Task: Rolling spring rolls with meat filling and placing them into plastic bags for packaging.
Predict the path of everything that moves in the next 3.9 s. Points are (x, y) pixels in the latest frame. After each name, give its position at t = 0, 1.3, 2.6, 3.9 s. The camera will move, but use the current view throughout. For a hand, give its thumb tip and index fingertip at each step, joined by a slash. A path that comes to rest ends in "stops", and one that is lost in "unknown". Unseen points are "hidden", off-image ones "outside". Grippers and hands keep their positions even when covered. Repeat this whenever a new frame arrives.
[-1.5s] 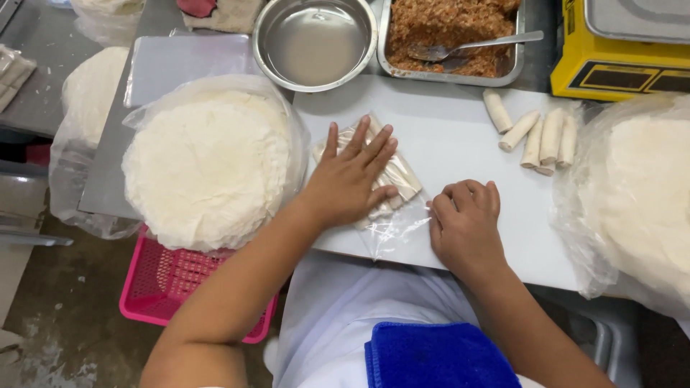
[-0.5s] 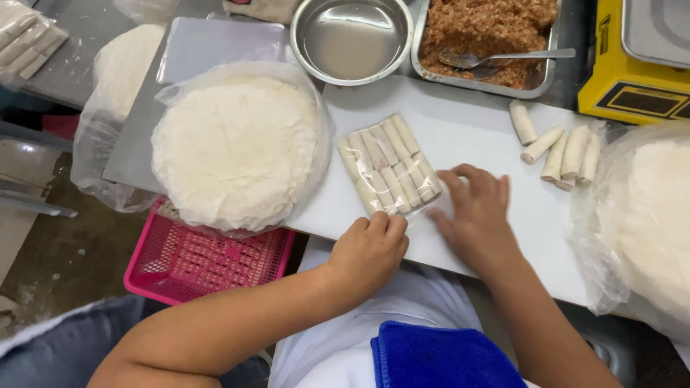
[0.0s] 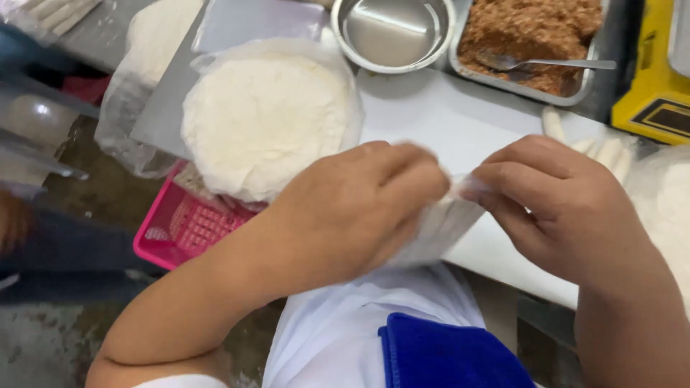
clear plastic bag of spring rolls: (437, 224) (199, 191) (186, 183) (186, 183)
left hand: (410, 205)/(416, 194) (183, 194)/(184, 190) (308, 163)/(292, 150) (274, 150)/(284, 150)
right hand: (465, 207)/(467, 189) (456, 235)/(439, 220) (471, 236)/(462, 224) (309, 173)/(301, 153)

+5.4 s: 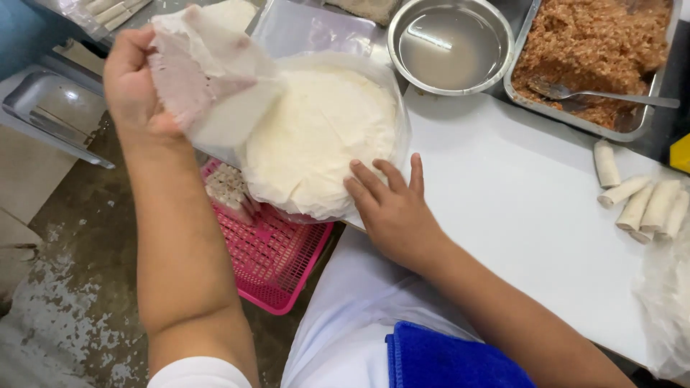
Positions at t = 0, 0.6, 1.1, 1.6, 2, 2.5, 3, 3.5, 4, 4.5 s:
thin spring roll wrapper: (212, 78) (502, 150) (519, 223) stops
metal fork: (602, 95) (602, 95) (602, 95) (592, 90) (610, 91) (622, 110) (621, 113) (548, 264) (555, 271) (574, 151)
portion of meat filling: hidden hidden hidden hidden hidden hidden (565, 95) (496, 254) stops
left hand: (175, 41)/(195, 39) (443, 127)/(441, 133) (512, 292)/(524, 265) (477, 289)/(515, 273) (469, 281)/(511, 269) (476, 266)/(502, 255) (486, 287)/(503, 259) (480, 270)/(484, 266) (482, 261)/(489, 268) (471, 264)/(483, 271)
right hand: (367, 194)/(353, 175) (558, 170)/(573, 164) (632, 230)/(617, 212) (633, 100)/(647, 101) (639, 117)/(636, 102) (666, 123)/(631, 107) (654, 123)/(636, 113) (587, 291)/(574, 273) (608, 289)/(580, 269) (604, 175)/(584, 160)

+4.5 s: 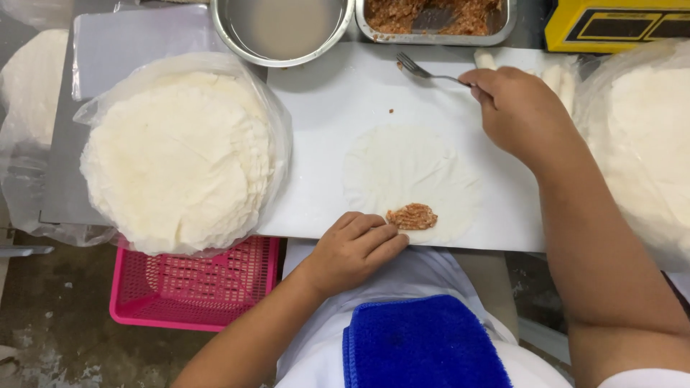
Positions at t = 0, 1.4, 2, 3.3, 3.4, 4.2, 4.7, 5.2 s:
thin spring roll wrapper: (412, 183) (416, 166) (405, 168) (420, 164) (419, 163) (404, 157) (406, 150) (395, 193)
metal fork: (447, 78) (484, 29) stops
portion of meat filling: (412, 217) (414, 191) (406, 197) (422, 185) (420, 184) hidden hidden hidden
left hand: (390, 233)/(400, 237) (389, 175)/(396, 159) (390, 202)/(391, 190) (396, 191)/(399, 191) (393, 195)/(401, 189) (403, 178)/(401, 168) (398, 174)/(399, 159) (393, 218)/(392, 204)
right hand: (487, 90)/(468, 80) (445, 119)/(432, 115) (422, 194)/(417, 183) (450, 210)/(434, 183) (448, 202)/(435, 183) (416, 191)/(412, 175) (415, 158)/(417, 142) (415, 160)/(415, 129)

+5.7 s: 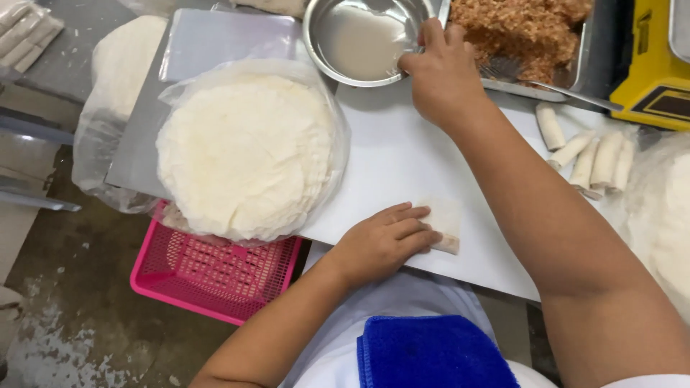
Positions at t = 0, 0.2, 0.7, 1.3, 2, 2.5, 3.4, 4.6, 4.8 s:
thin spring roll wrapper: (438, 225) (440, 227) (440, 232) (438, 228) (436, 224) (437, 220) (439, 192) (524, 154) (540, 147)
left hand: (427, 244)/(435, 233) (423, 244)/(433, 237) (431, 243)/(437, 236) (429, 244)/(440, 233) (434, 220)/(429, 214) (429, 224)/(428, 210) (431, 198)/(434, 185) (416, 221)/(421, 215) (407, 220)/(411, 216)
right hand: (436, 80)/(399, 61) (468, 80)/(423, 47) (474, 215)/(424, 195) (521, 245)/(455, 223) (447, 224)/(444, 220) (446, 227)/(448, 215) (452, 201)/(452, 191) (506, 134)/(492, 123) (489, 138)/(459, 126)

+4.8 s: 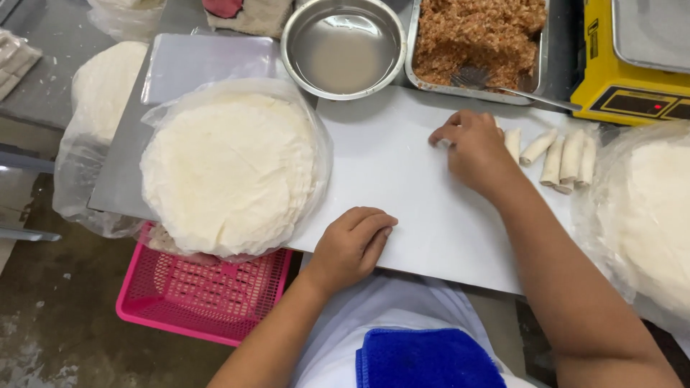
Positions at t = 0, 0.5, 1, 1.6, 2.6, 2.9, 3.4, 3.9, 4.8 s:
thin spring roll wrapper with ragged edge: (230, 172) (230, 172) (230, 172) (229, 175) (234, 170) (233, 169) (213, 181) (175, 157) (407, 212)
left hand: (390, 229)/(393, 225) (362, 245)/(365, 238) (266, 192)/(260, 192) (245, 190)/(252, 193) (199, 167)/(207, 175) (143, 171)/(145, 171) (150, 202)/(151, 199) (159, 143)/(146, 128) (317, 228)/(327, 168)
right hand: (462, 146)/(433, 136) (479, 134)/(461, 107) (359, 204)/(343, 186) (278, 222)/(273, 207) (284, 209)/(273, 187) (287, 210)/(269, 203) (245, 184)/(230, 180) (256, 186)/(238, 169) (433, 186)/(422, 134)

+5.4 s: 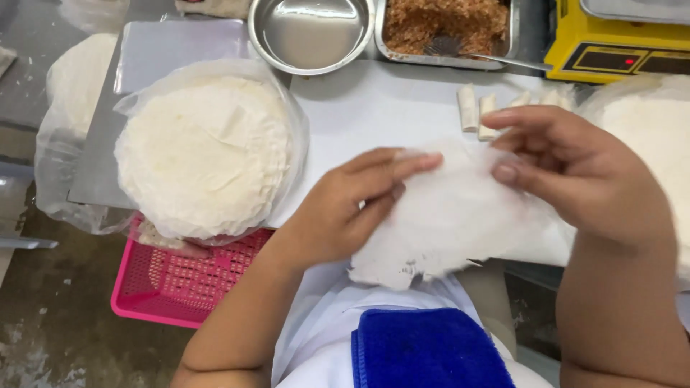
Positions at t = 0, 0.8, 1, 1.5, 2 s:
thin spring roll wrapper with ragged edge: (447, 213) (445, 200) (452, 235) (420, 190) (417, 189)
left hand: (400, 194)/(437, 166) (440, 199)/(455, 159) (407, 260)/(428, 184) (376, 142)/(383, 125) (320, 207)/(321, 208)
right hand: (503, 184)/(485, 131) (457, 206)/(467, 129) (478, 214)/(485, 201) (478, 156)/(469, 144) (474, 194)/(456, 188)

